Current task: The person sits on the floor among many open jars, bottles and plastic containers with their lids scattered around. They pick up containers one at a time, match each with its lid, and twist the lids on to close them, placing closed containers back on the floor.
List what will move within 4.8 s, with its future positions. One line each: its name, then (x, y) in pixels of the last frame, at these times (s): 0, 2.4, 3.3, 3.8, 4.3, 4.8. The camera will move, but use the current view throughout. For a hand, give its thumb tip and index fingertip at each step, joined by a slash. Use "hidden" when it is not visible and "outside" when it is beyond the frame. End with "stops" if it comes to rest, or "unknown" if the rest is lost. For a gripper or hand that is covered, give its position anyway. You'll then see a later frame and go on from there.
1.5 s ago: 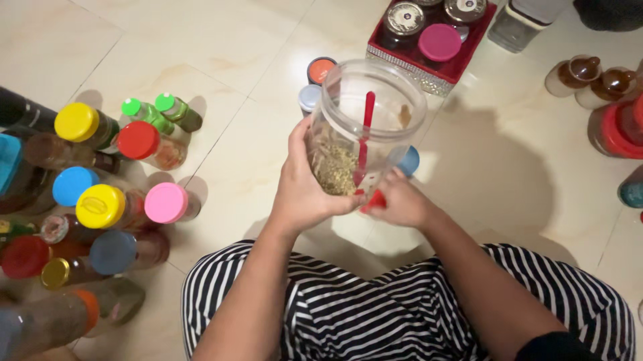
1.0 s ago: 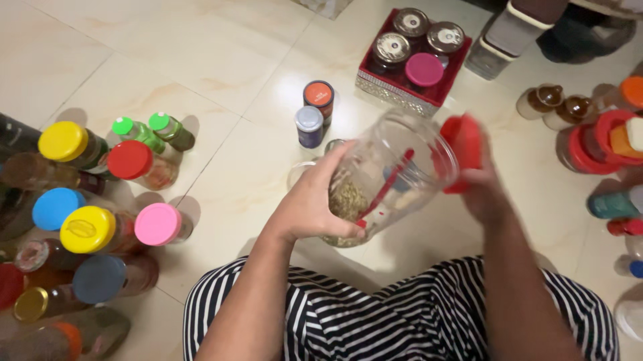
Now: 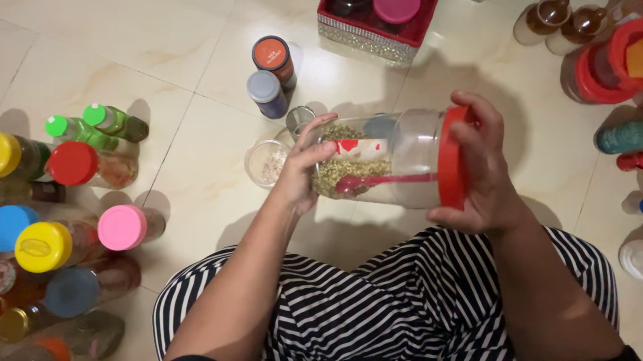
large clear jar with herbs and red spoon: (382, 160) (388, 141) (534, 80) (548, 50) stops
large red lid: (454, 158) (426, 134) (575, 47) (596, 12) stops
blue round lid: (380, 127) (380, 127) (380, 127) (380, 127) (384, 130) (370, 167)
small clear jar with pale grains: (268, 163) (268, 163) (268, 163) (268, 163) (290, 159) (352, 167)
left hand: (333, 148)/(336, 115) (344, 226)/(326, 106) (375, 176)/(378, 148) (373, 204)/(363, 193) (299, 181)/(270, 120) (355, 198)/(343, 144)
right hand: (426, 213)/(455, 118) (361, 196)/(372, 88) (553, 64)/(633, 14) (400, 122)/(393, 85) (380, 154)/(379, 113) (372, 196)/(348, 146)

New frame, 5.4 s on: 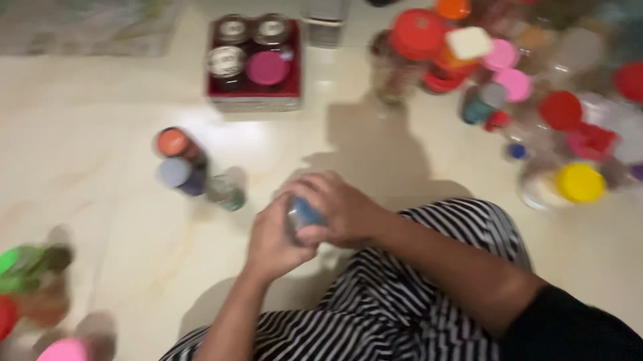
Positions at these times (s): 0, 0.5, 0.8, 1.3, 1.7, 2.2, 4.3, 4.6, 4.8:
blue round lid: (306, 214) (330, 206) (330, 207) (328, 211) (326, 203) (322, 210) (297, 196) stops
small clear jar with pale grains: (296, 223) (305, 221) (305, 223) (311, 227) (309, 217) (303, 221) (260, 213) stops
small red-lidded jar with orange contents: (28, 309) (28, 309) (28, 309) (28, 309) (28, 309) (28, 309) (49, 267) (187, 223) (288, 225)
left hand: (314, 242)/(299, 199) (316, 244)/(299, 196) (317, 249)/(304, 195) (321, 252)/(305, 190) (312, 247)/(297, 191) (305, 252)/(295, 198) (72, 263)/(13, 269) (205, 241)/(141, 207) (287, 252)/(222, 199)
right hand: (305, 238)/(292, 188) (325, 241)/(301, 183) (326, 245)/(306, 188) (327, 227)/(321, 183) (323, 210)/(314, 177) (327, 229)/(316, 188) unknown

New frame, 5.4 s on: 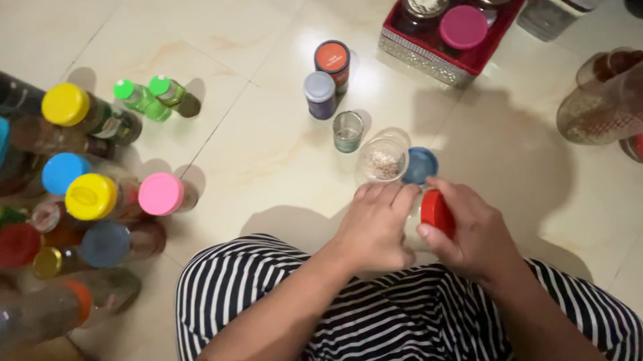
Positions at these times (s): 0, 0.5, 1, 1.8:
small red-lidded jar with orange contents: (422, 219) (417, 245) (396, 270) (388, 226)
left hand: (408, 255)/(417, 189) (391, 279)/(420, 229) (359, 295)/(402, 262) (369, 251)/(391, 198)
right hand: (425, 228)/(436, 179) (413, 266)/(419, 207) (420, 315)/(399, 255) (428, 258)/(399, 191)

